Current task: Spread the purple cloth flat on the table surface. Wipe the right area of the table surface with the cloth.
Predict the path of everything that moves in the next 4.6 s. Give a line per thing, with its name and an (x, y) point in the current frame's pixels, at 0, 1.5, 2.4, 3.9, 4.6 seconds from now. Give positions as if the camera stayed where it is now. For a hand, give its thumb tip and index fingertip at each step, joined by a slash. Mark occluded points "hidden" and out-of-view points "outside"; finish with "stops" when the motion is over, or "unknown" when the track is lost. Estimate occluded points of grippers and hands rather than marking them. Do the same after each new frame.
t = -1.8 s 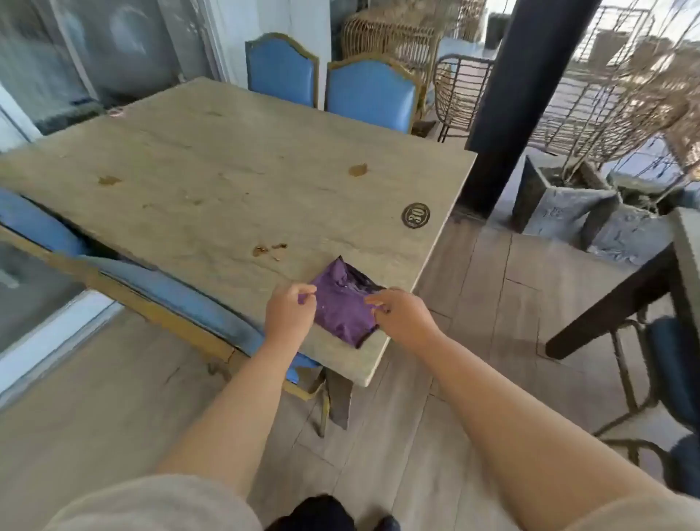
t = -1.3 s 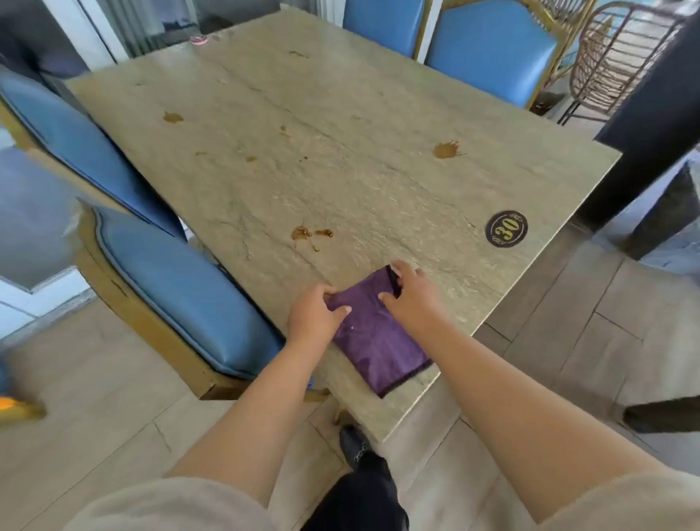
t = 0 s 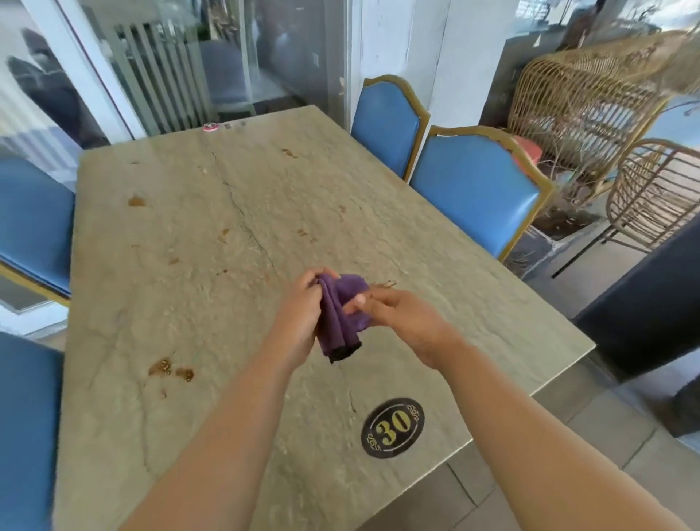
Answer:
purple cloth with black trim: (340, 314) (465, 321) (454, 394) (413, 318) (340, 255)
left hand: (324, 289)/(337, 281) (385, 351)/(377, 331) (368, 363)/(364, 339) (333, 318)/(320, 301) (332, 317)/(302, 301)
right hand: (349, 302)/(344, 308) (444, 341)/(438, 310) (435, 418)/(434, 376) (397, 337)/(403, 319) (318, 267)/(313, 245)

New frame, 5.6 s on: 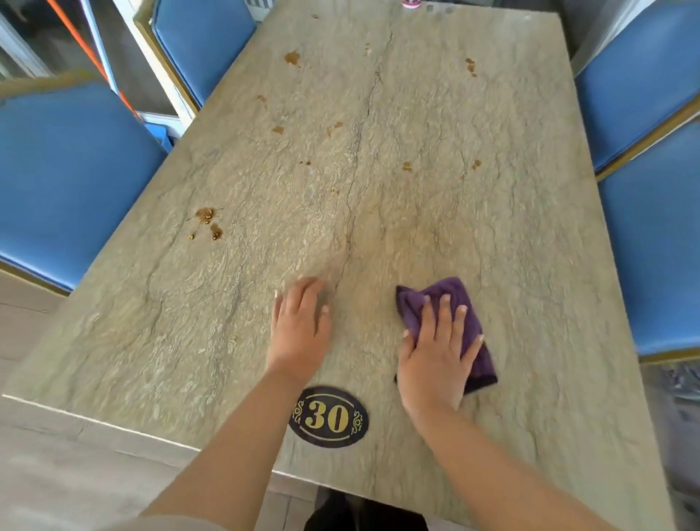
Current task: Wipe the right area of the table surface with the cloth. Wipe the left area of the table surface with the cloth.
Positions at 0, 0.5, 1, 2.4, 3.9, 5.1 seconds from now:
purple cloth with black trim: (444, 334) (469, 349) (602, 446) (460, 222) (565, 466) (538, 361)
left hand: (323, 305)/(323, 281) (353, 331)/(348, 299) (463, 373)/(473, 339) (431, 275)/(401, 244) (456, 394)/(460, 358) (585, 337)/(529, 303)
right hand: (413, 332)/(430, 302) (438, 346)/(453, 314) (562, 421)/(594, 396) (444, 238)/(429, 215) (547, 501)/(519, 451) (625, 330)/(596, 313)

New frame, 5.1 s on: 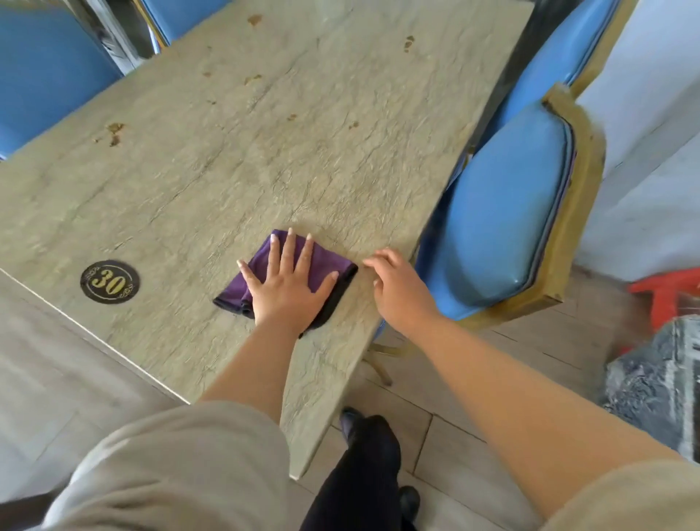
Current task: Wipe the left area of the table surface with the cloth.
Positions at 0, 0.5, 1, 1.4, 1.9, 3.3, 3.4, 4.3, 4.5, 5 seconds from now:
purple cloth with black trim: (287, 282) (296, 251) (360, 239) (325, 214) (309, 201) (386, 135) (398, 130) (411, 139) (434, 134) (394, 82)
left hand: (334, 272)/(306, 237) (340, 242)/(312, 212) (409, 249)/(387, 213) (357, 190)/(322, 179) (332, 176)/(294, 169) (411, 127)/(385, 108) (407, 124)/(384, 106) (363, 135)/(340, 152) (385, 110)/(357, 126) (388, 93)/(357, 105)
right hand: (379, 278)/(364, 259) (376, 205)/(361, 184) (381, 174)/(376, 150) (395, 170)/(372, 150) (388, 145)/(367, 154) (398, 103)/(375, 92) (399, 100)/(379, 93) (414, 163)/(381, 150) (458, 148)/(425, 146) (393, 99)/(368, 85)

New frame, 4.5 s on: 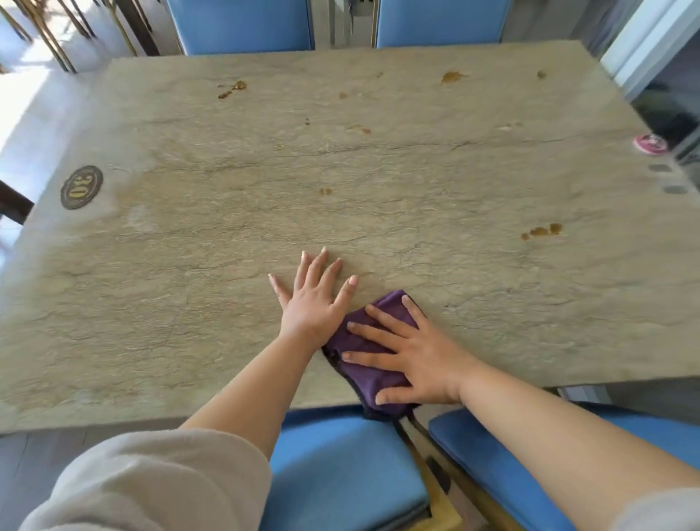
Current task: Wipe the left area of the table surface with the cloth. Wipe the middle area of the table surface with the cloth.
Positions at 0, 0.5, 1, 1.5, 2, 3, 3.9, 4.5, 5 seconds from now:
purple cloth with black trim: (376, 350) (439, 256) (445, 270) (496, 270) (524, 218) (580, 257) (605, 268) (617, 240) (682, 287)
left hand: (353, 276)/(339, 257) (389, 263)/(368, 239) (389, 266)/(369, 240) (448, 268)/(426, 248) (469, 270)/(450, 239) (516, 262)/(478, 243) (547, 261)/(535, 229) (667, 255)/(630, 213) (699, 319)/outside
right hand: (377, 392)/(348, 350) (406, 271)/(407, 233) (413, 288)/(414, 248) (470, 285)/(464, 248) (493, 224)/(498, 194) (558, 270)/(542, 241) (586, 285)/(571, 251) outside outside

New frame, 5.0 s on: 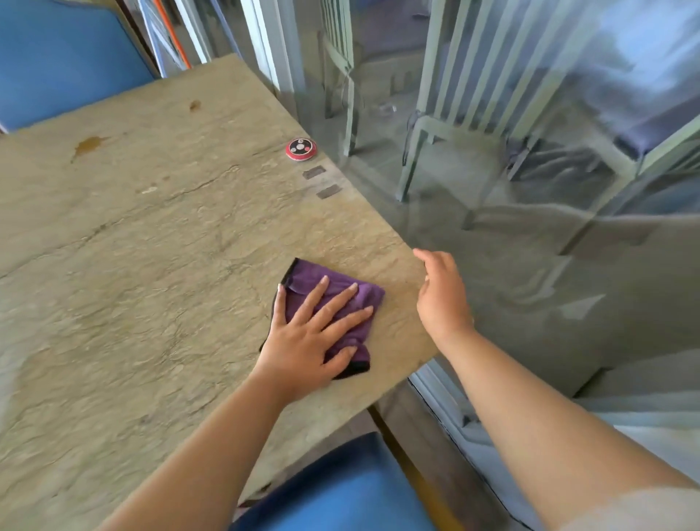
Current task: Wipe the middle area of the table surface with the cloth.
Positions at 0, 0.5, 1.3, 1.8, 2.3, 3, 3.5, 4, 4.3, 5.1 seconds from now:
purple cloth with black trim: (326, 317) (381, 345) (345, 386) (282, 364) (149, 375) outside outside outside outside outside
left hand: (352, 345)/(364, 305) (408, 372)/(424, 335) (348, 423)/(347, 354) (182, 399)/(177, 362) outside outside outside outside outside outside
right hand: (437, 282)/(420, 248) (463, 315)/(455, 283) (387, 357)/(374, 312) (230, 402)/(249, 326) (94, 391)/(114, 340) outside outside outside outside outside

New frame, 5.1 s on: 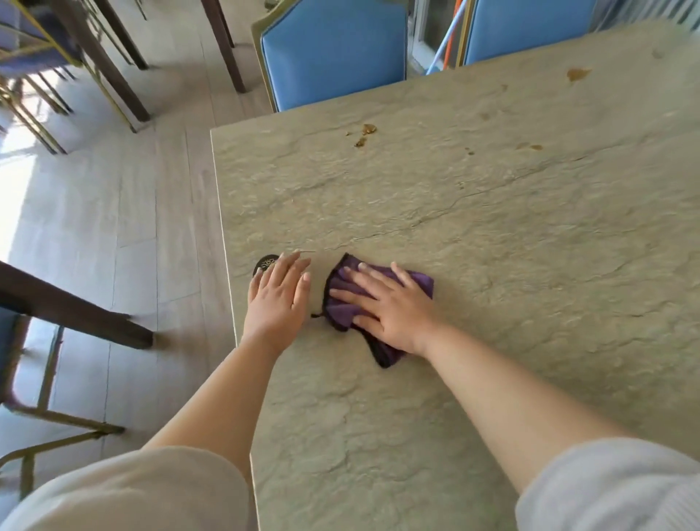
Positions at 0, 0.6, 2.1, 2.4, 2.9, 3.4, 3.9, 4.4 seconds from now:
purple cloth with black trim: (375, 305) (342, 294) (328, 239) (273, 271) (281, 207) (321, 172) (415, 170) (336, 191)
left hand: (304, 273)/(308, 258) (292, 246)/(311, 240) (344, 274)/(359, 243) (269, 300)/(296, 285) (271, 231)/(300, 223) (314, 196)/(340, 187) (404, 192)/(432, 185) (315, 204)/(339, 207)
right hand: (354, 316)/(337, 289) (320, 295)/(320, 267) (371, 346)/(387, 316) (322, 308)/(342, 286) (301, 255)/(330, 241) (330, 234)/(354, 221) (357, 238)/(389, 216) (353, 233)/(381, 217)

